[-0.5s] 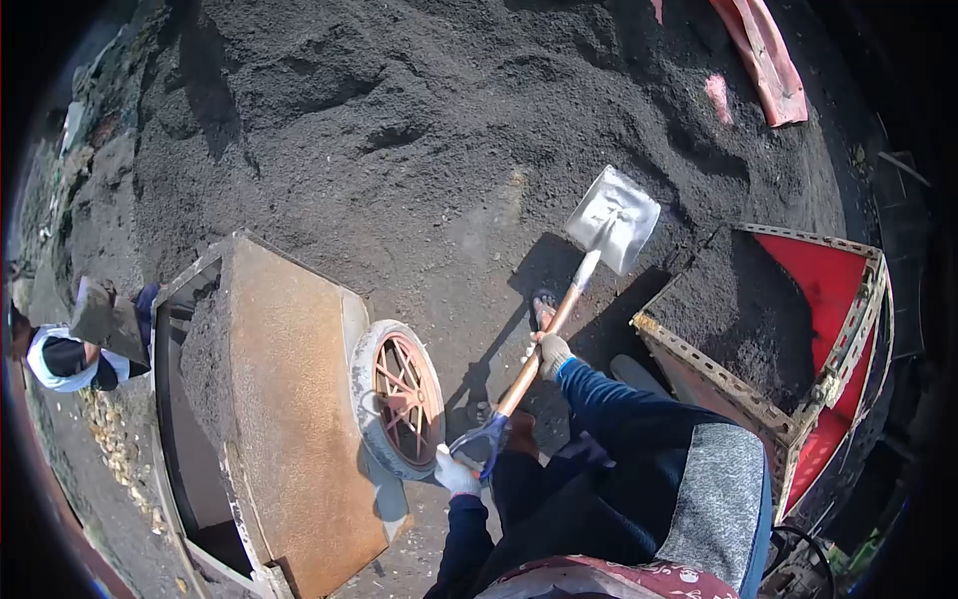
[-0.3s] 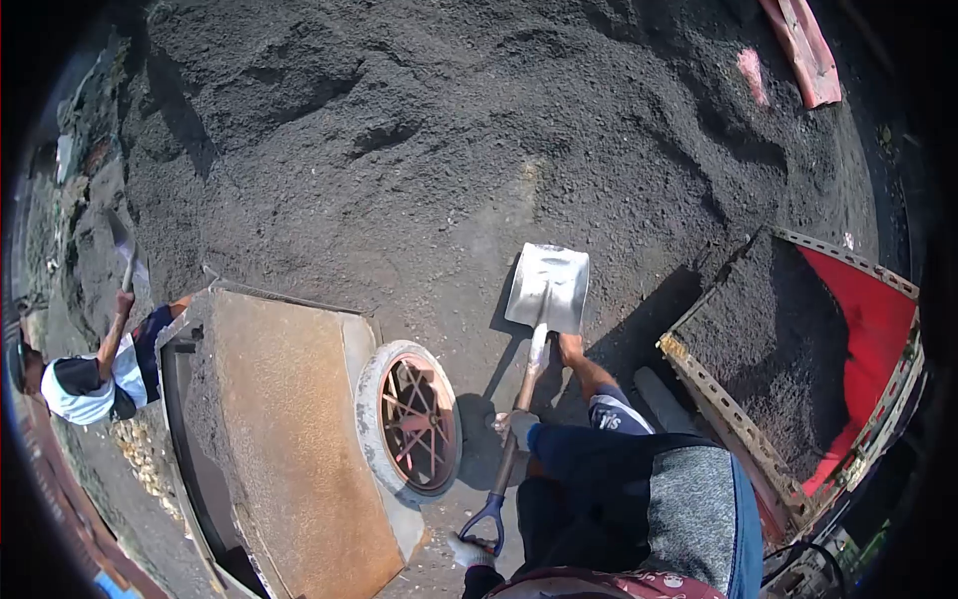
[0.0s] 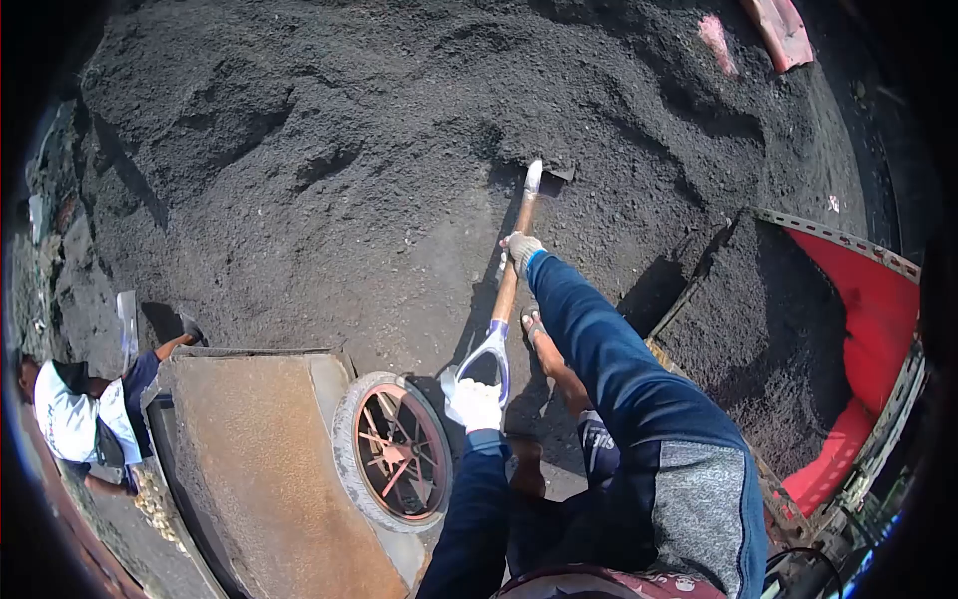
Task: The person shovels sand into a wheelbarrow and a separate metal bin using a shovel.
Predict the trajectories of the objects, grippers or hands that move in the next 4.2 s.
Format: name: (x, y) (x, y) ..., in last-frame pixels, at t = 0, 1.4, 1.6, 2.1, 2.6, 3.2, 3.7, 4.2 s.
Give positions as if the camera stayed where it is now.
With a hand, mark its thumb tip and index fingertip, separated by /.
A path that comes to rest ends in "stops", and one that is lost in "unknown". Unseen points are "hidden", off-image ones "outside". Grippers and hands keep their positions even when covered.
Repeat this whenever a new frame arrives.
metal shovel with wooden shaft and blue grip: (519, 228) (517, 404) (538, 368) (598, 333) (687, 449) (663, 517) (507, 424) (630, 291)
left hand: (441, 394)/(459, 387) (418, 576)/(437, 572) (428, 511)/(455, 512) (460, 481)/(481, 470) (413, 537)/(430, 532) outside (402, 569)/(417, 565) (527, 377)/(533, 370)
right hand: (507, 245)/(501, 253) (484, 437)/(485, 441) (508, 386)/(505, 391) (573, 347)/(568, 350) (660, 480)/(659, 480) (592, 556)/(594, 553) (476, 446)/(474, 449) (612, 287)/(607, 292)

